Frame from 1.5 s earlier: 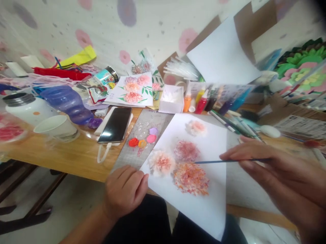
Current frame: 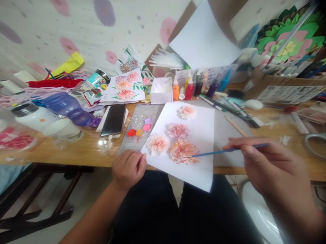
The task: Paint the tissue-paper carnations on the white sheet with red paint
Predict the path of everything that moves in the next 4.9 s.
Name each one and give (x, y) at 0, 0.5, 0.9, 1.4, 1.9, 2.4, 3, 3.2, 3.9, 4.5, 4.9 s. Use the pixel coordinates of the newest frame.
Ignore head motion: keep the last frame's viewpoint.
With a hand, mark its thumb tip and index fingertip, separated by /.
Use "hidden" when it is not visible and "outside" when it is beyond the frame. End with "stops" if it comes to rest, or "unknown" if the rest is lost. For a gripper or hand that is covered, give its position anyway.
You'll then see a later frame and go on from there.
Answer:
thin blue paintbrush: (227, 150) (228, 153) (231, 149) (229, 147) (232, 147) (223, 158) (222, 159) (222, 160) (234, 157) (232, 152) (231, 151)
left hand: (142, 154)/(142, 161) (142, 155)/(142, 161) (142, 154)/(142, 161) (142, 153)/(143, 160) (142, 154)/(143, 160) (142, 154)/(142, 160) (142, 154)/(143, 160) (143, 155)/(143, 161) (142, 153)/(143, 159) (129, 157)/(131, 157) (137, 163)/(139, 156)
right hand: (239, 146)/(237, 147) (243, 146)/(241, 148) (247, 144)/(244, 144) (239, 143)/(236, 143) (241, 145)/(238, 145) (232, 159)/(228, 159) unknown

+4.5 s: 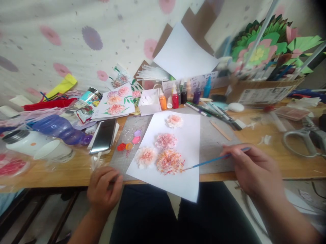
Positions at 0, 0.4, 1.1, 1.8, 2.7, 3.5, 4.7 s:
thin blue paintbrush: (215, 159) (215, 158) (215, 158) (214, 153) (209, 131) hidden (217, 157)
left hand: (118, 174)/(119, 173) (128, 179)/(129, 171) (128, 180)/(128, 171) stops
right hand: (231, 149)/(228, 152) (230, 148)/(225, 147) (229, 146)/(225, 149) (224, 143)/(224, 146) (218, 124)/(215, 124) unknown

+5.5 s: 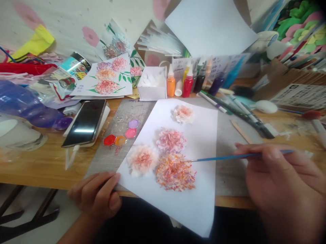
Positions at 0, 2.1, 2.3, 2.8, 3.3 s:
thin blue paintbrush: (239, 157) (235, 164) (232, 170) (243, 175) (237, 143)
left hand: (115, 191)/(115, 176) (117, 195)/(121, 179) (117, 194)/(121, 177) (116, 188)/(119, 175) (101, 219)/(108, 218)
right hand: (264, 151)/(255, 151) (264, 163)/(253, 159) (256, 168)/(245, 163) (281, 175)/(271, 172) (291, 157)/(269, 145)

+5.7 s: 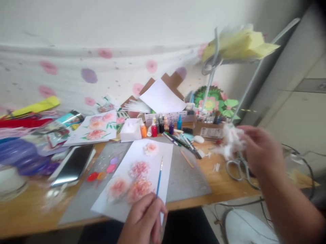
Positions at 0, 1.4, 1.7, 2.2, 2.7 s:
thin blue paintbrush: (159, 182) (158, 223) (158, 219) (151, 224) (153, 213)
crumpled white tissue: (232, 141) (220, 179) (174, 218) (188, 187) (166, 194)
left hand: (160, 198)/(165, 218) outside (148, 240)/outside outside (145, 235)/outside
right hand: (239, 130)/(234, 127) (205, 172)/(203, 175) (162, 212)/(156, 203) (185, 183)/(183, 189) (167, 191)/(163, 201)

